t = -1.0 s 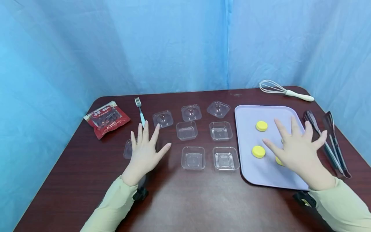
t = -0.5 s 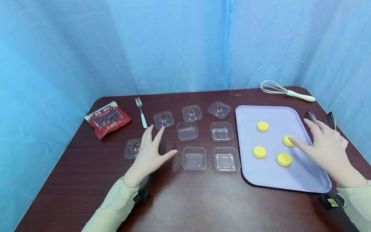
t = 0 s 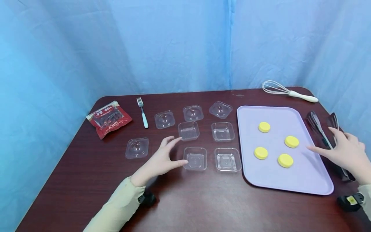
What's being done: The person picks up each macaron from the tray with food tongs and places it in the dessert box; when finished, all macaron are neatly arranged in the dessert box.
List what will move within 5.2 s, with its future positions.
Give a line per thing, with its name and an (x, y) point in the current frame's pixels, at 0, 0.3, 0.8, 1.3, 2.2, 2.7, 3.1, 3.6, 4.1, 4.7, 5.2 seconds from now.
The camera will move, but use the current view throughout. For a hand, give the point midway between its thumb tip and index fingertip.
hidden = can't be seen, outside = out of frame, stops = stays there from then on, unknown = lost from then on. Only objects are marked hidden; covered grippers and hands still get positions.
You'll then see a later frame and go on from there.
metal food tongs: (335, 145) (335, 145) (334, 145) (339, 145) (319, 135) (312, 138) (307, 138) (304, 136) (302, 134) stops
left hand: (187, 149) (192, 154) (195, 155) (196, 156) stops
right hand: (323, 136) (324, 139) (329, 140) (336, 139) (316, 135) (303, 138) (294, 137) (291, 135) (289, 134) (291, 134) (287, 133)

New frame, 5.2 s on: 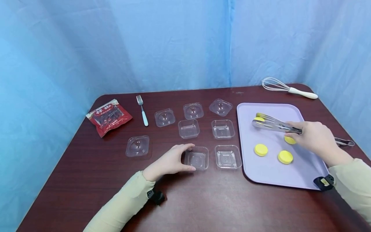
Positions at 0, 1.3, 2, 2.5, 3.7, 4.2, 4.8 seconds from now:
metal food tongs: (300, 131) (255, 144) (239, 148) (234, 151) (238, 149) (257, 145) (295, 140)
yellow macaron: (259, 121) (212, 144) (199, 154) (197, 157) stops
right hand: (287, 130) (241, 144) (229, 151) (225, 152) (229, 149) (247, 145) (281, 139)

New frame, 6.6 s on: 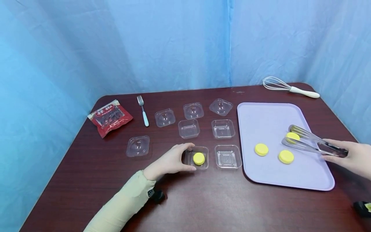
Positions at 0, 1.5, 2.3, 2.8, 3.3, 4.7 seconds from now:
metal food tongs: (335, 150) (337, 150) (336, 150) hidden hidden (297, 146)
yellow macaron: (293, 137) (293, 137) (293, 137) hidden hidden (245, 142)
left hand: (198, 156) (209, 141) (230, 150) (230, 155) stops

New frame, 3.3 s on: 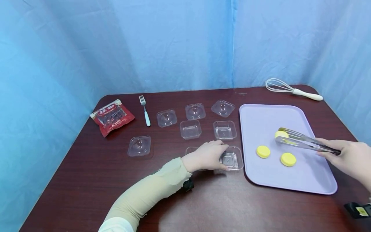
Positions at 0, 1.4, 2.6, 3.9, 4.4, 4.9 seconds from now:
metal food tongs: hidden (299, 149) (279, 155) (277, 154) stops
yellow macaron: hidden (247, 144) (233, 156) (229, 155) stops

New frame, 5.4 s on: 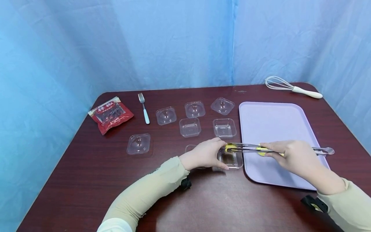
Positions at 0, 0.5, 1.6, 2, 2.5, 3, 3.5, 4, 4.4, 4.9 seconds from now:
metal food tongs: (278, 150) (276, 153) (282, 153) (284, 155) (285, 156) (288, 154) (303, 149) (315, 152) (315, 154) (313, 157)
yellow macaron: (230, 148) (231, 156) (231, 159) stops
left hand: (230, 156) (231, 156) (224, 144) (201, 127) (194, 124) (194, 126) stops
right hand: (264, 149) (263, 153) (270, 154) (272, 155) (273, 156) (276, 154) (290, 149) (301, 151) (302, 155) (298, 157)

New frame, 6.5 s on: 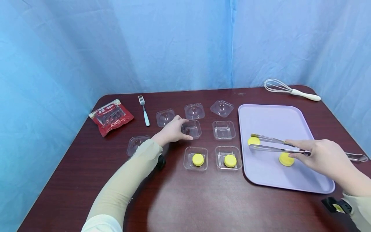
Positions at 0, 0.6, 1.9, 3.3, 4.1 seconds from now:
metal food tongs: (305, 150) (287, 139) (245, 116) (224, 123) (235, 121)
yellow macaron: (254, 142) (240, 134) (206, 118) (192, 132) (194, 132)
right hand: (288, 148) (274, 139) (235, 118) (217, 126) (226, 122)

